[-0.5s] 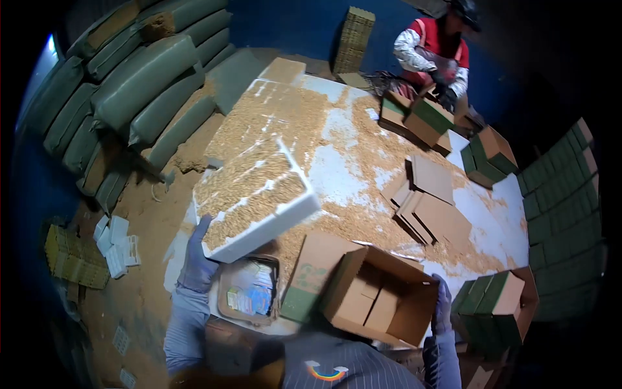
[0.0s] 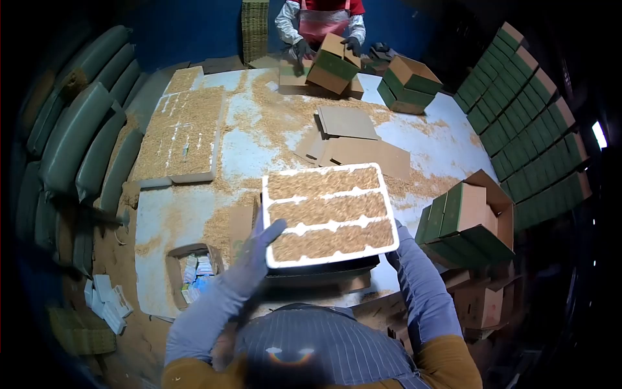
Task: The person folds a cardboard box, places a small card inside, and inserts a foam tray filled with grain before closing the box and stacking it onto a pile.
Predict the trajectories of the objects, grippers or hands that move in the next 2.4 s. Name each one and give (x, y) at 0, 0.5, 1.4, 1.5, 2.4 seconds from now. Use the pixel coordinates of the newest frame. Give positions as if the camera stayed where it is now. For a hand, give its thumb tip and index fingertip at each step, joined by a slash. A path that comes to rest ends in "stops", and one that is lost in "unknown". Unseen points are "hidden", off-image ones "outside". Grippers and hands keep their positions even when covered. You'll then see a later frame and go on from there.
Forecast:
white foam tray filled with grain: (328, 214) (314, 250) (311, 255) (311, 255) hidden
brown cardboard sheet: (367, 159) (367, 159) (353, 163) (279, 159) (229, 188)
brown cardboard sheet: hidden hidden hidden (407, 158) (301, 252)
left hand: (282, 222)/(283, 204) (272, 268)/(275, 252) (304, 170)/(295, 147) (247, 161)/(242, 154) (195, 269)/(188, 273)
right hand: (363, 194)/(353, 196) (363, 185)/(365, 176) (412, 170)/(412, 173) (447, 169)/(445, 176) (315, 284)/(307, 250)

